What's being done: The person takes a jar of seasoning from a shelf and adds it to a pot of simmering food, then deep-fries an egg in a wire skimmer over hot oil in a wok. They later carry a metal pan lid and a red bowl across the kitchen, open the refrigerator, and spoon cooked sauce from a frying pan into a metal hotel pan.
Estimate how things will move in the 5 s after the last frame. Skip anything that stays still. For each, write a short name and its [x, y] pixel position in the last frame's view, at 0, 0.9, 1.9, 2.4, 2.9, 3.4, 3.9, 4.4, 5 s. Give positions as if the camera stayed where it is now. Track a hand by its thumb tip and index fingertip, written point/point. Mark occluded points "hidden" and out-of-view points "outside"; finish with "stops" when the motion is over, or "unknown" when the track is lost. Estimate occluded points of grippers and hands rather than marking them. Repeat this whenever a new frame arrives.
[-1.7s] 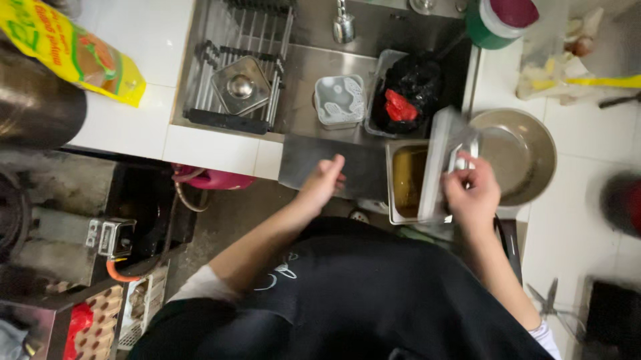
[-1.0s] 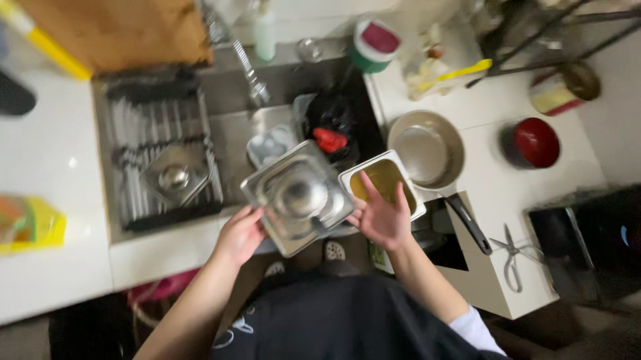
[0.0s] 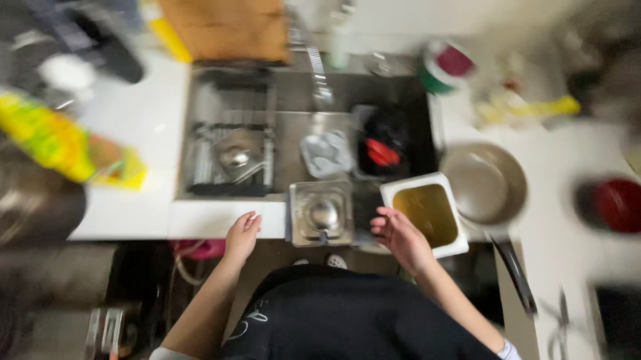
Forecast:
steel ladle with a black handle: hidden hidden hidden outside outside [182, 165] [356, 260] [417, 297] [446, 216]
left hand: [262, 208]/[256, 202] [67, 277]/[85, 260] [98, 310]/[114, 296] [98, 304]/[117, 291] [130, 262]/[156, 254] [216, 197]/[230, 184] [330, 280]/[345, 271] [373, 272]/[383, 261] [406, 247]/[401, 181]
right hand: [394, 217]/[381, 210] [170, 144]/[168, 143] [143, 23]/outside outside [147, 49]/[160, 44] [217, 227]/[207, 219] [354, 304]/[371, 277] [445, 323]/[448, 310] [453, 233]/[457, 227]

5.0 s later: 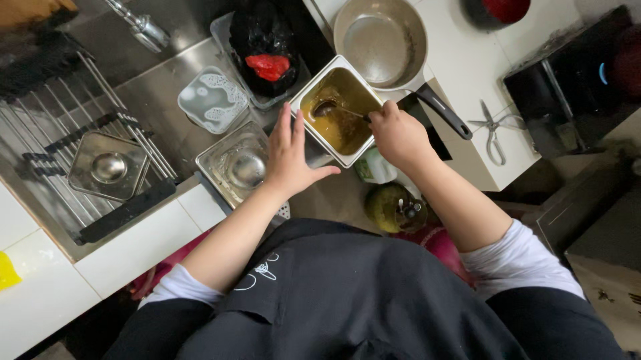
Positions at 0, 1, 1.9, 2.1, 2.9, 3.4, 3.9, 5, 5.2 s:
steel ladle with a black handle: [359, 115] [365, 109] [387, 73] [389, 65] [410, 47] [443, 25] [350, 120] [377, 75] [401, 36]
left hand: [338, 169]/[296, 105] [342, 164]/[281, 130] [301, 140]/[272, 133] [292, 132]/[263, 125] [298, 136]/[273, 135] [312, 137]/[283, 132] [311, 140]/[305, 145] [294, 133]/[279, 137] [283, 136]/[268, 139]
right hand: [373, 129]/[374, 120] [381, 75]/[381, 86] [413, 24]/[416, 41] [420, 10]/[421, 28] [429, 74]/[427, 71] [496, 13]/[487, 21] [371, 130]/[370, 124] [406, 26]/[405, 42] outside

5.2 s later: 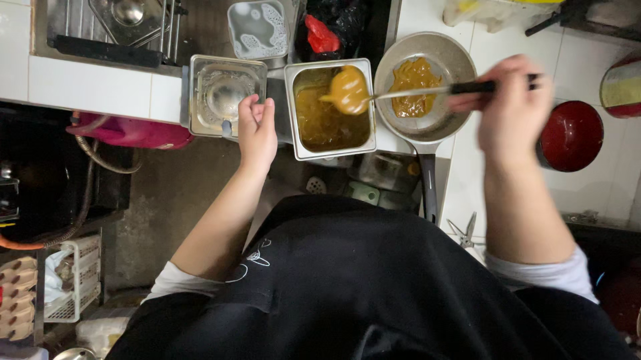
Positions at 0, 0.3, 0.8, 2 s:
steel ladle with a black handle: [433, 90] [481, 94] [475, 111] [361, 103]
left hand: [272, 95]/[261, 89] [276, 104]/[266, 98] [283, 104]/[272, 95] [295, 112]/[289, 106]
right hand: [514, 66]/[498, 79] [533, 109]/[517, 117] [494, 135]/[490, 142] [400, 79]/[392, 91]

